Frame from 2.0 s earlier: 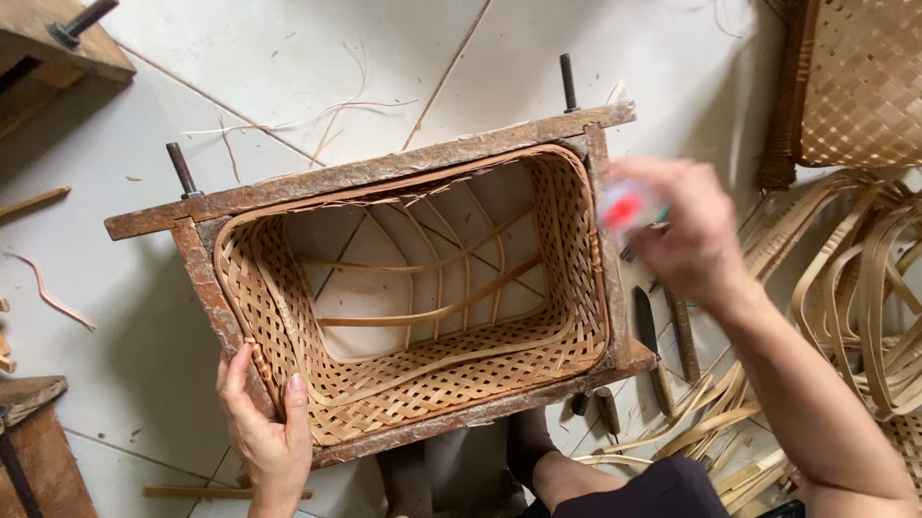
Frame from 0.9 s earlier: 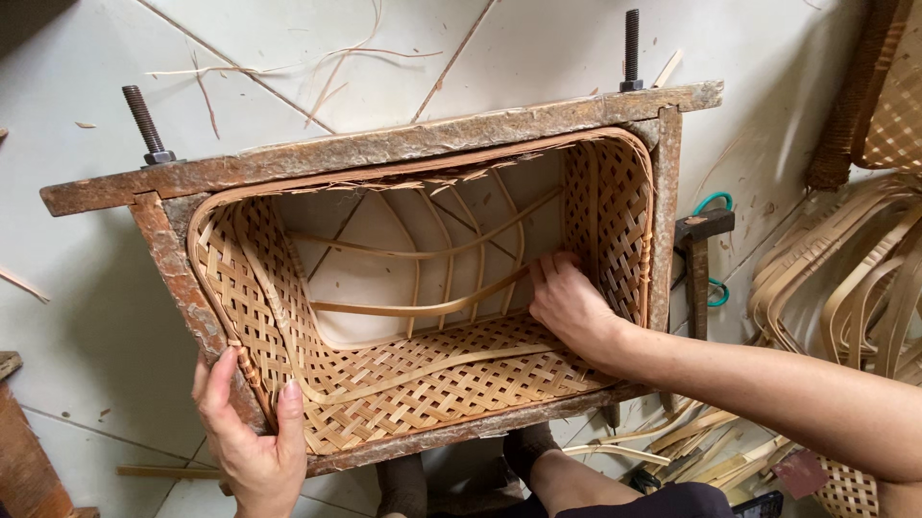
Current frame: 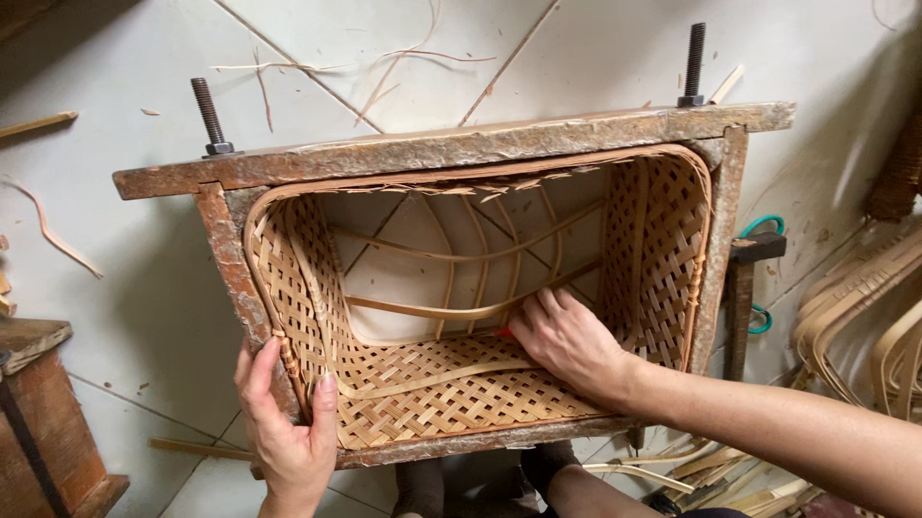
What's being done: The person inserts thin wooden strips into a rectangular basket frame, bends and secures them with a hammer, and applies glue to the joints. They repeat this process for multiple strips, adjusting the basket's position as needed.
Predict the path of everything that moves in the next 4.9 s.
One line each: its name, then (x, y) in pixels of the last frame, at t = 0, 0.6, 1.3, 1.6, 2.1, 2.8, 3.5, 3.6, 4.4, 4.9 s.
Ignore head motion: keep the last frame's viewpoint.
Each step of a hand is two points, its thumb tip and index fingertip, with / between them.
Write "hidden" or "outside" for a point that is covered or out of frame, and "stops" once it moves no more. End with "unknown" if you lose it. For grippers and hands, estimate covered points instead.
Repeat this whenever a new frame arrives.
small white glue bottle with red cap: (516, 328) (508, 329) (417, 337) (416, 335) (407, 313) (380, 272) (476, 190) (478, 186) (483, 186) (558, 199)
right hand: (546, 331)/(520, 301) (535, 328)/(516, 310) (434, 341)/(414, 319) (435, 343)/(414, 322) (426, 311)/(408, 292) (398, 276)/(377, 256) (473, 211)/(482, 175) (473, 205)/(484, 169) (481, 206)/(494, 177) (553, 216)/(567, 190)

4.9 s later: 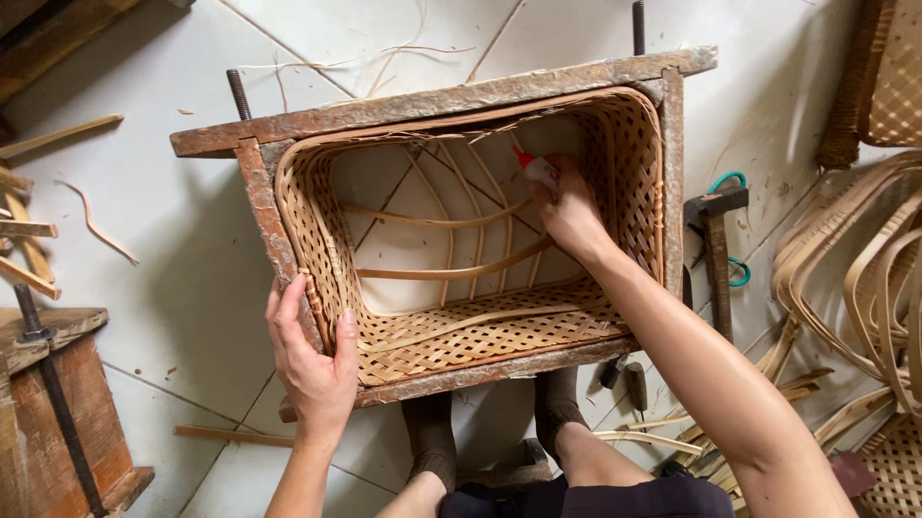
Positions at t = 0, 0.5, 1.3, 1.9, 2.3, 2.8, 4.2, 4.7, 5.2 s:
small white glue bottle with red cap: (539, 170) (540, 165) (539, 189) (566, 249) (568, 245) (560, 246) hidden (559, 199) (806, 81)
right hand: (535, 183)/(546, 162) (538, 177)/(546, 158) (542, 216)/(559, 191) (558, 250)/(556, 248) (563, 241)/(562, 245) (551, 255)/(565, 232) (584, 202)/(572, 192) (559, 195)/(536, 183) (759, 103)/(809, 67)

